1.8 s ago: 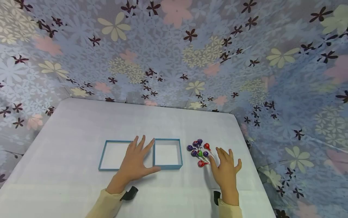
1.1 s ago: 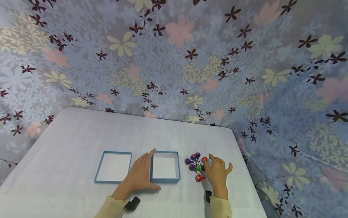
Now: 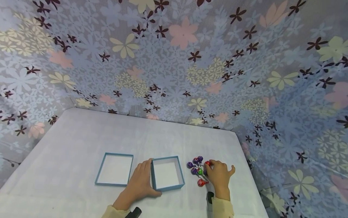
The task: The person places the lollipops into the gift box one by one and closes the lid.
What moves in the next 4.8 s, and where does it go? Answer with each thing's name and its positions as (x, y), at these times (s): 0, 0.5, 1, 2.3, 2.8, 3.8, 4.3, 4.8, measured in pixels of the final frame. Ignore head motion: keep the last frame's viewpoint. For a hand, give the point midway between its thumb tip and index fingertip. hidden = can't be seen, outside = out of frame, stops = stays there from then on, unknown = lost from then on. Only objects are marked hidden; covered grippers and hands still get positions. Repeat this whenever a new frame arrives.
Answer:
red lollipop: (207, 163) (210, 161) (205, 157) (166, 163) (161, 165) (158, 168) stops
right hand: (211, 162) (213, 160) (207, 156) (169, 161) (164, 162) (162, 166) stops

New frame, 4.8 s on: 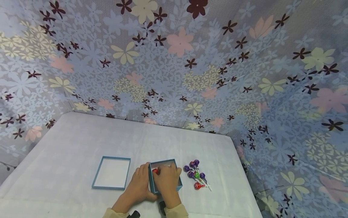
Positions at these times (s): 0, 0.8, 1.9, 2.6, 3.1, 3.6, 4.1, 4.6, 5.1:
right hand: (160, 171) (167, 164) (188, 162) (196, 168) (196, 170) stops

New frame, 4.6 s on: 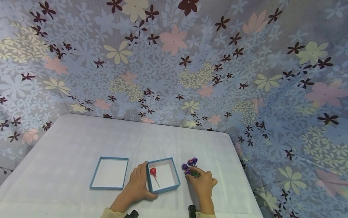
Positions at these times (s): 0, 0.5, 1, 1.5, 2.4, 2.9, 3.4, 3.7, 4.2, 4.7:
purple lollipop: (188, 172) (188, 172) (188, 171) (188, 167) (164, 165) (161, 166) (160, 167) (160, 168) stops
right hand: (193, 170) (193, 170) (193, 169) (193, 165) (169, 162) (165, 163) (165, 164) stops

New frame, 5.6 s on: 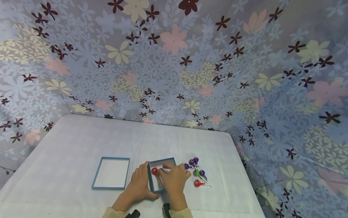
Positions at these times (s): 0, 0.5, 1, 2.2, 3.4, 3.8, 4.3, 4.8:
red lollipop: (197, 183) hidden hidden (198, 183) (197, 182) (194, 176) (188, 170) (181, 166)
right hand: (165, 166) (187, 166) (196, 175) (202, 181) (200, 181) (197, 175) (192, 169) (185, 165)

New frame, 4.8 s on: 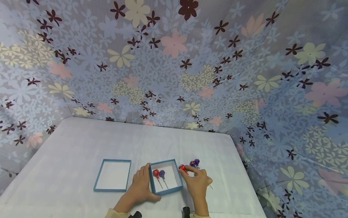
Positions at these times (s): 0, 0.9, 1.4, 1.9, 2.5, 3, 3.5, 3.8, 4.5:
red lollipop: (182, 168) (167, 168) (165, 170) stops
right hand: (186, 167) (170, 167) (169, 168) (168, 169) (170, 169) (171, 169) (171, 171) (171, 173) (171, 169)

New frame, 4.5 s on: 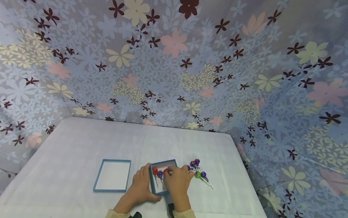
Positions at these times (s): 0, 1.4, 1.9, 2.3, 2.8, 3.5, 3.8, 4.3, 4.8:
green lollipop: (198, 174) (198, 174) (198, 174) (201, 175) (200, 174) (199, 174) (198, 174) (196, 171) (188, 167)
right hand: (171, 169) (188, 165) (198, 168) (201, 170) (203, 171) (203, 173) (203, 173) (200, 170) (193, 166)

